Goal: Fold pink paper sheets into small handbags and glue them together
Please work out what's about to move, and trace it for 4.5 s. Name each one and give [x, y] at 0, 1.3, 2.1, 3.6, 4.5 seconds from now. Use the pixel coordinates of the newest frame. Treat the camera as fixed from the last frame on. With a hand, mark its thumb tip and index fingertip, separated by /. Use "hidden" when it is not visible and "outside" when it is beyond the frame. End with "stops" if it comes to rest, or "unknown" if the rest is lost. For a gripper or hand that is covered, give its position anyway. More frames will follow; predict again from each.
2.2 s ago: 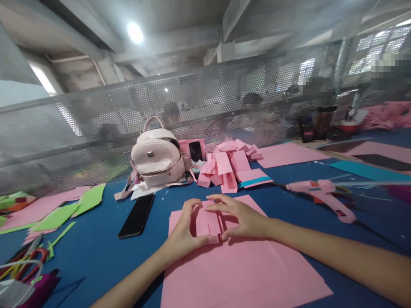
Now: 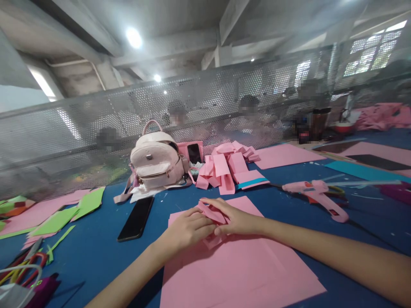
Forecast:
left hand: [213, 230]/[217, 231] [175, 207]/[166, 192] [188, 208]/[188, 197] [215, 235]/[196, 197] [211, 234]/[197, 196]
right hand: [213, 237]/[202, 199] [217, 236]/[202, 200] [217, 236]/[203, 199] [223, 241]/[204, 201] [218, 205]/[209, 192]

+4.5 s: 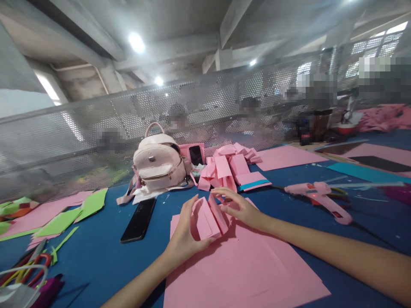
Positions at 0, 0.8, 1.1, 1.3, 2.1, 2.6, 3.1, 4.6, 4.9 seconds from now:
folded pink paper handbag: [210, 218] [210, 225] [210, 226] [209, 226] [210, 215] [205, 211] [220, 240] [210, 227] [210, 226]
pink hot glue gun: [317, 194] [317, 194] [317, 194] [317, 194] [317, 194] [317, 194] [317, 194] hidden [218, 179]
left hand: [214, 236]/[200, 197] [218, 250]/[201, 200] [220, 250]/[202, 201] [218, 248]/[201, 200] [211, 236]/[194, 195] [207, 226]/[191, 193] [200, 213]/[199, 201] [202, 209]/[205, 211] [199, 208]/[204, 212]
right hand: [220, 207]/[212, 194] [229, 238]/[214, 225] [227, 238]/[212, 228] [224, 234]/[210, 224] [222, 232]/[212, 202] [218, 222]/[211, 196] [219, 207]/[236, 216] unknown

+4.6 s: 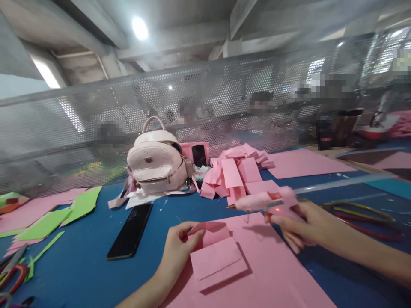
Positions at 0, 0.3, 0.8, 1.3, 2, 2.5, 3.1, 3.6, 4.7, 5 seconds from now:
folded pink paper handbag: [215, 254] [214, 252] [212, 250] [211, 246] [211, 245] [211, 245] [211, 245] [215, 247] [216, 250] [217, 252]
pink hot glue gun: hidden [232, 203] [236, 203] [236, 206] [234, 205] [238, 210] [239, 207] [246, 187] [241, 206] [240, 209]
left hand: [205, 228]/[208, 230] [202, 227]/[206, 231] [196, 229]/[205, 221] [195, 229]/[205, 222] [195, 228]/[204, 221] [196, 227]/[203, 222] [194, 226]/[203, 221] [196, 225]/[205, 222] [198, 230]/[207, 227] [198, 232]/[209, 227]

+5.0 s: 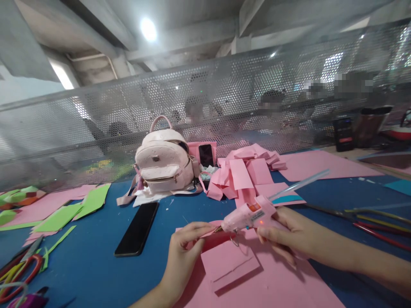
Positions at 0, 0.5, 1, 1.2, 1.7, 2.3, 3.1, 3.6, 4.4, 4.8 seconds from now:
pink hot glue gun: [255, 215] [255, 219] [255, 218] [256, 217] [257, 216] [258, 215] [272, 184] [324, 218] [330, 223] [330, 223]
right hand: [250, 230]/[262, 239] [251, 232]/[279, 253] [253, 235]/[282, 251] [254, 235]/[287, 250] [256, 235]/[281, 240] [257, 232]/[280, 237] [269, 197]/[297, 222] [323, 224]/[352, 246] [401, 282]/outside [245, 240]/[236, 227]

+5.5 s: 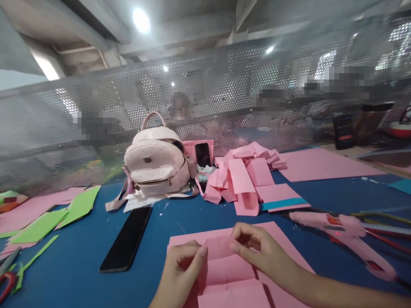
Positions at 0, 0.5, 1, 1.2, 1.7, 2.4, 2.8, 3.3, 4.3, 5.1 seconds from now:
folded pink paper handbag: [228, 275] [231, 277] [227, 279] [226, 281] [225, 289] [224, 287] [224, 287] [224, 284] stops
left hand: [207, 243]/[204, 288] [209, 249]/[200, 289] [212, 248]/[199, 278] [214, 252]/[207, 274] [219, 261]/[216, 267] [215, 256]/[211, 268] [215, 255]/[210, 269] [214, 253]/[208, 268] stops
right hand: [227, 244]/[237, 249] [228, 249]/[243, 253] [227, 253]/[243, 256] [227, 254]/[242, 257] [229, 262]/[242, 264] [240, 270]/[217, 254] [238, 270]/[216, 250] [247, 268]/[239, 275] [237, 260]/[223, 264] [241, 252]/[220, 241]

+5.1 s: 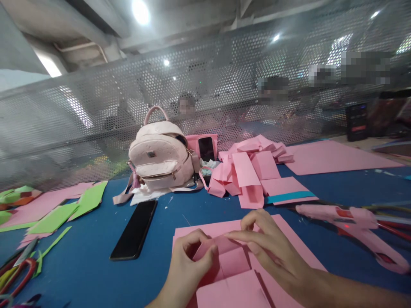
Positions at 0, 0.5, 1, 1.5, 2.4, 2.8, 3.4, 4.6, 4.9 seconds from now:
folded pink paper handbag: [229, 272] [229, 272] [229, 272] [232, 280] [235, 278] [234, 278] [233, 278] [234, 283] [234, 283]
left hand: [218, 242]/[211, 256] [217, 243]/[211, 256] [217, 243]/[212, 256] [226, 254]/[223, 264] [226, 254]/[224, 263] [223, 250]/[224, 256] [221, 246]/[220, 252] [231, 260]/[232, 262] [233, 261]/[233, 262]
right hand: [247, 243]/[225, 232] [241, 255]/[219, 243] [240, 241]/[234, 243] [230, 252]/[236, 256] [229, 246]/[238, 252] [232, 248]/[239, 254] [232, 249]/[241, 257] [232, 257]/[238, 264] [230, 257]/[236, 263]

